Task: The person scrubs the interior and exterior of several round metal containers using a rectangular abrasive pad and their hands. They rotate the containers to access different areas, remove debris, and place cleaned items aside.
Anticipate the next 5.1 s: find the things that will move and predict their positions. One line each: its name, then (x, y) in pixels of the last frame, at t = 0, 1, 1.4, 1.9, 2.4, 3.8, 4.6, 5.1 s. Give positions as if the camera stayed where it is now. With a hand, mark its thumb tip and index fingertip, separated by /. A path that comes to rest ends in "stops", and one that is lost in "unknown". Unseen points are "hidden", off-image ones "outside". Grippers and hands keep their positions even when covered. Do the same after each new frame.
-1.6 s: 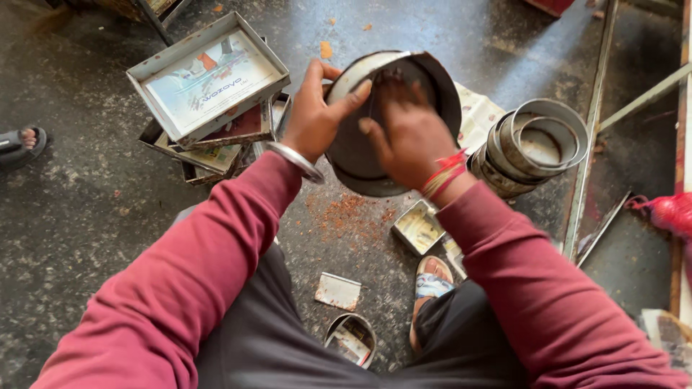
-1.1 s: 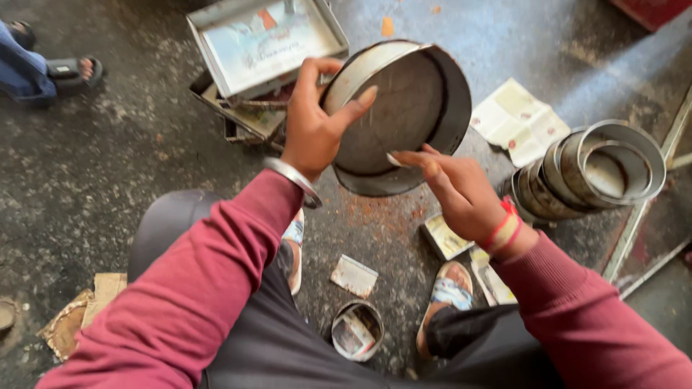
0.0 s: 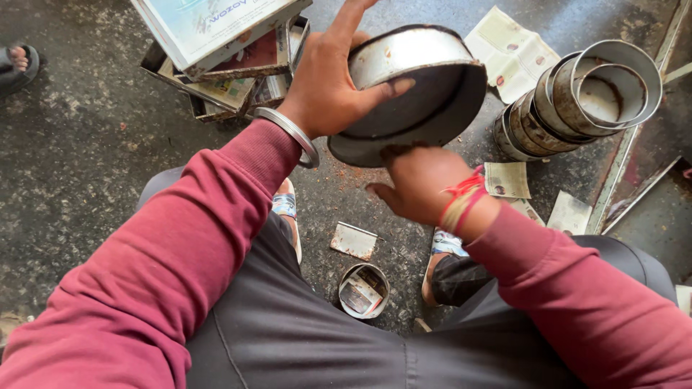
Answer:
large round metal pan: (405, 97) (393, 85) (391, 88) (395, 85) (448, 76) (415, 52) (405, 62) outside
left hand: (402, 87)/outside (389, 62)/outside (392, 64)/outside (395, 61)/outside (426, 76)/outside (399, 35)/outside (385, 11)/outside (378, 23)/outside
right hand: (376, 190)/(394, 166) (400, 145)/(404, 141) (411, 111)/(421, 126) (411, 98)/(420, 133) (357, 185)/(362, 133) (360, 178)/(349, 123) (342, 171)/(341, 127) (388, 108)/(381, 77)

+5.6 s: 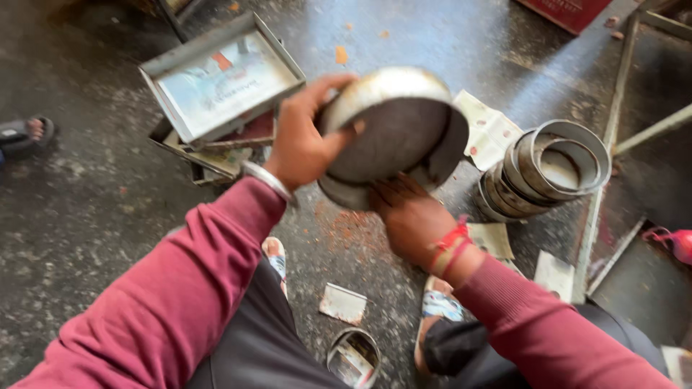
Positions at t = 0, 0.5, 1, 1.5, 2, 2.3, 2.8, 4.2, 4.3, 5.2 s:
large round metal pan: (393, 138) (422, 140) (416, 131) (398, 134) (364, 149) (435, 85) (405, 111) (398, 145) (402, 135) (428, 112)
left hand: (357, 121)/(353, 76) (404, 136)/(397, 89) (389, 126)/(376, 80) (384, 124)/(372, 79) (349, 100)/(322, 52) (390, 108)/(368, 75) (361, 94)/(354, 85) (382, 115)/(363, 110) (372, 110)/(363, 106) (393, 103)/(378, 77)
right hand: (386, 216)/(367, 184) (347, 220)/(349, 180) (348, 222)/(346, 174) (385, 209)/(386, 188) (376, 229)/(349, 209) (374, 175)/(362, 152) (383, 199)/(377, 169) (381, 218)/(358, 190) (384, 209)/(363, 184) (363, 204)/(369, 157)

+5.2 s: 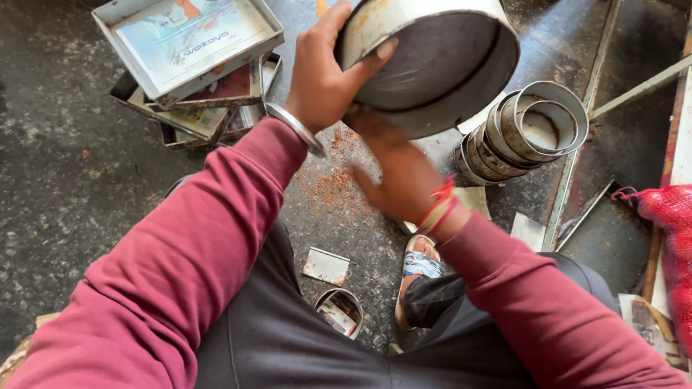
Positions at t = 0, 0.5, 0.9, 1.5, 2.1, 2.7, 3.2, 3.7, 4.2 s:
large round metal pan: (427, 59) (415, 60) (349, 115) (345, 82) (342, 65) (354, 47) (337, 42) (374, 30) (386, 28)
left hand: (390, 47)/(372, 16) (397, 50)/(364, 32) (363, 84)/(331, 66) (342, 49)/(310, 33) (322, 20)/(292, 22) (330, 13)/(299, 22) outside/(290, 5) (343, 11)/outside (365, 13)/(323, 2)
right hand: (353, 165)/(359, 113) (366, 158)/(368, 114) (367, 187)/(358, 153) (338, 160)/(329, 125) (372, 159)/(365, 107) (383, 143)/(392, 140) (338, 190)/(354, 123) (406, 134)/(417, 64) (312, 177)/(325, 95)

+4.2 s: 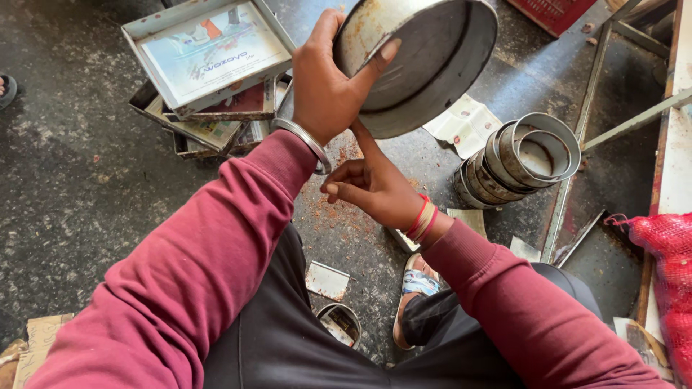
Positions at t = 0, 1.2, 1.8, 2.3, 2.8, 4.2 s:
large round metal pan: (414, 59) (349, 153) (347, 148) (353, 107) (374, 83) (363, 163)
left hand: (397, 46)/(359, 35) (376, 115)/(364, 78) (374, 111)/(356, 76) (363, 66)/(340, 32) (366, 46)/(338, 17) (397, 133)/(371, 102)
right hand: (335, 189)/(350, 115) (428, 169)/(397, 131) (343, 253)/(341, 190) (385, 185)/(365, 128) (368, 241)/(361, 221) (399, 244)/(403, 234)

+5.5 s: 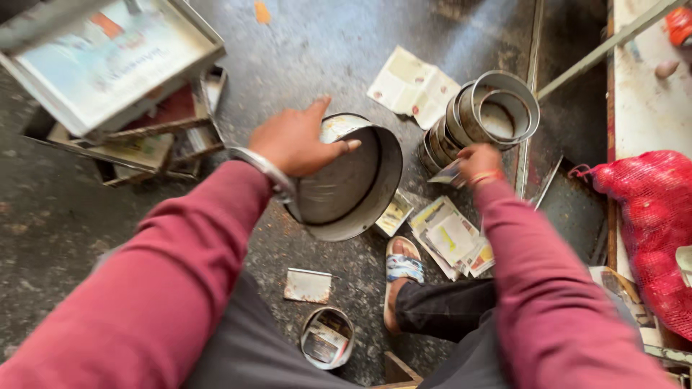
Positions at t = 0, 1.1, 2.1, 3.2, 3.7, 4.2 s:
large round metal pan: (343, 176) (350, 150) (315, 153) (345, 165) (341, 170) (341, 163)
paper liner with blue and yellow print: hidden hidden hidden (456, 217) (450, 219) (442, 123)
small square newspaper piece: (449, 173) (482, 177) (497, 200) hidden hidden hidden
left hand: (354, 147)/(322, 95) (342, 124)/(316, 54) (309, 152)/(286, 121) (356, 141)/(309, 42) (356, 137)/(315, 50) (328, 105)/(309, 120)
right hand: (460, 161)/(460, 155) (453, 200)/(468, 184) (433, 193)/(445, 183) (463, 218)/(471, 214) (474, 212)/(491, 208) (427, 182)/(433, 176)

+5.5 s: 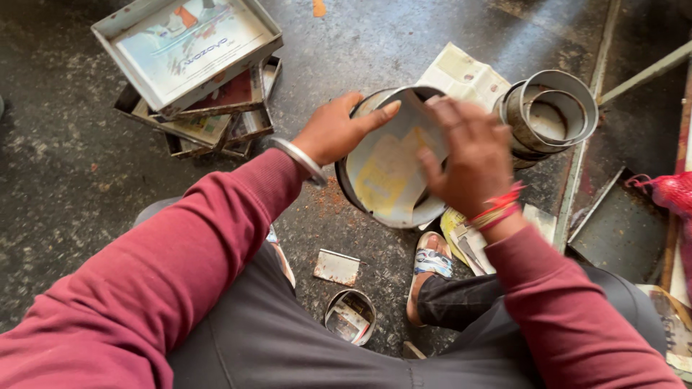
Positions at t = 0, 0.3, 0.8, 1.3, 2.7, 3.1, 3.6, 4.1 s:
large round metal pan: (398, 157) (386, 137) (375, 115) (217, 173) hidden hidden hidden hidden
small rusty round tin: hidden hidden hidden hidden (536, 98) (535, 94) (328, 183) (328, 162)
paper liner with blue and yellow print: (394, 165) (382, 142) (378, 128) (215, 174) hidden hidden hidden hidden
left hand: (392, 111)/(370, 112) (373, 90)/(351, 101) (374, 49)/(333, 20) (432, 138)/(422, 76) (374, 143)/(362, 82) (380, 132)/(359, 91) (342, 158)/(332, 120) (331, 140)/(326, 122)
right hand: (425, 158)/(436, 103) (439, 147)/(433, 139) (415, 130)/(398, 123) (253, 177)/(257, 183) (530, 125)/(521, 120) (550, 95)/(550, 88) (370, 196)/(373, 180) (364, 240)/(367, 228)

